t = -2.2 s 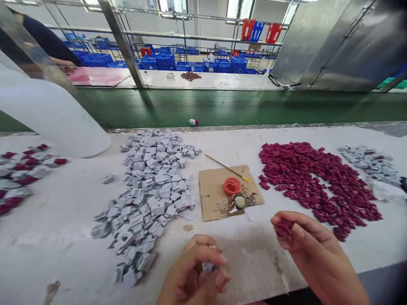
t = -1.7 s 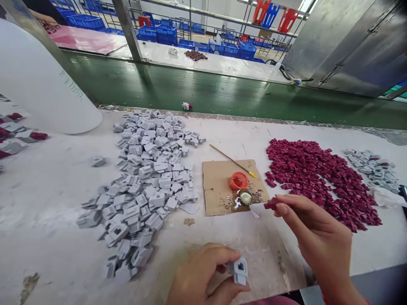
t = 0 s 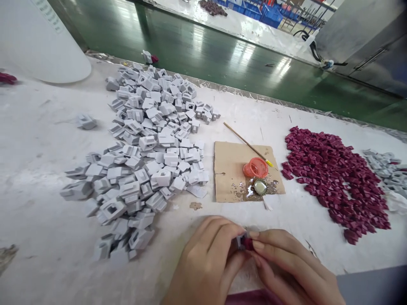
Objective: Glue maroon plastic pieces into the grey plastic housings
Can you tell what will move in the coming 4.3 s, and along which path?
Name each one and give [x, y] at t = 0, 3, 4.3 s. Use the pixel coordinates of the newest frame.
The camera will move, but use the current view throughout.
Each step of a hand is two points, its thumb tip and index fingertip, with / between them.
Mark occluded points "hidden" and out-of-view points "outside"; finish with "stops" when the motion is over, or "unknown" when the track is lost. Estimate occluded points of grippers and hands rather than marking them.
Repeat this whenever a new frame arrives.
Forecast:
grey plastic housing: [242, 240] outside outside
maroon plastic piece: [248, 243] outside outside
grey plastic housing: hidden [282, 272] [248, 235]
maroon plastic piece: hidden [336, 203] [257, 237]
left hand: [238, 244]/[245, 237] [258, 271]/[259, 248] [256, 241]/[243, 247]
right hand: [261, 256]/[251, 249] [304, 202]/[306, 194] [263, 247]/[263, 245]

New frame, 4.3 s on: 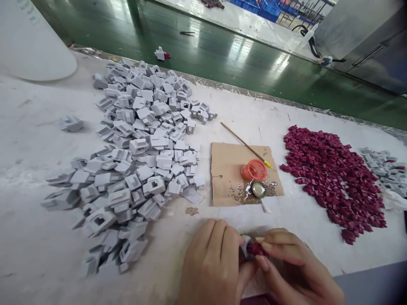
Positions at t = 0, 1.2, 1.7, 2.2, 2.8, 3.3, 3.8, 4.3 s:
grey plastic housing: [246, 247] [250, 42] [267, 19] stops
maroon plastic piece: [255, 249] [252, 44] [267, 29] stops
grey plastic housing: hidden hidden hidden [213, 219] [238, 255] [242, 259] [246, 262] [238, 252]
maroon plastic piece: hidden hidden hidden [299, 204] [261, 185] [260, 185] [261, 186] [251, 247]
left hand: [254, 247]/[241, 254] [248, 68]/[245, 61] [224, 181]/[221, 160] [269, 242]/[253, 223] [263, 283]/[247, 252] unknown

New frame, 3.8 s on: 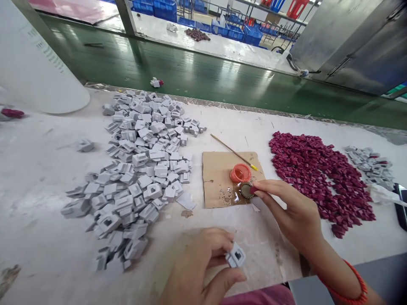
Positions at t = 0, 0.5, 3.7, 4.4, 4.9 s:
grey plastic housing: [236, 255] [230, 249] [212, 90] stops
maroon plastic piece: [254, 189] [245, 247] [217, 91] stops
left hand: [240, 265]/[236, 245] [230, 262]/[229, 245] [174, 199]/[184, 187] unknown
right hand: [260, 193]/[252, 188] [253, 248]/[245, 241] unknown

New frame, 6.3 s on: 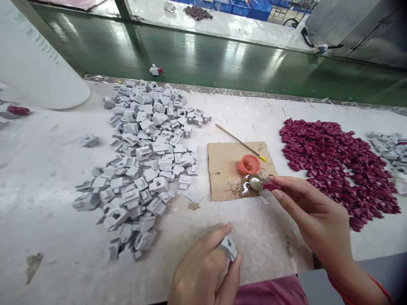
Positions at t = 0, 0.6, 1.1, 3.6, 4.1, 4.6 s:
grey plastic housing: [229, 247] [236, 245] [231, 242] [215, 63] stops
maroon plastic piece: [270, 186] [267, 183] [246, 241] [220, 64] stops
maroon plastic piece: hidden hidden hidden hidden [300, 192] [259, 184]
left hand: [226, 255]/[228, 271] [231, 253]/[240, 239] [231, 247]/[237, 232] [177, 184]/[188, 183] [155, 237]/[177, 233] unknown
right hand: [275, 193]/[275, 179] [272, 191]/[269, 180] [253, 247]/[243, 239] unknown

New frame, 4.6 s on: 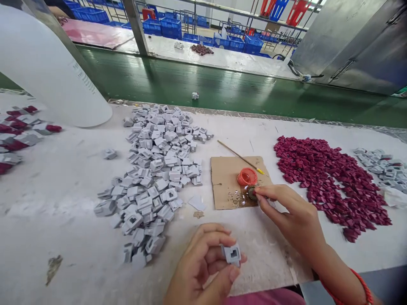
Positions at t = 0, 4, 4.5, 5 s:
maroon plastic piece: [257, 193] [218, 96] stops
grey plastic housing: hidden [243, 249] [245, 248] [239, 241]
maroon plastic piece: hidden [295, 203] [258, 194] [255, 228]
right hand: [262, 196]/[256, 194] [300, 209]/[293, 191] [266, 197]/[256, 192] [266, 234]/[258, 225]

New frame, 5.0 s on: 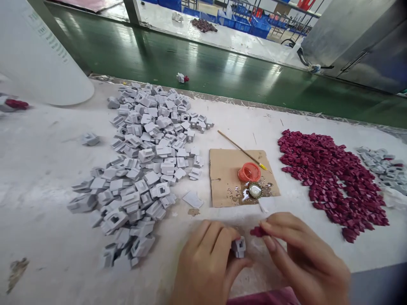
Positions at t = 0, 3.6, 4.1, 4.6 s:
grey plastic housing: [239, 247] [190, 69] stops
maroon plastic piece: [258, 231] [196, 71] stops
right hand: [268, 237]/[261, 229] [295, 243]/[286, 236] [283, 247]/[297, 226] [282, 235]/[275, 236]

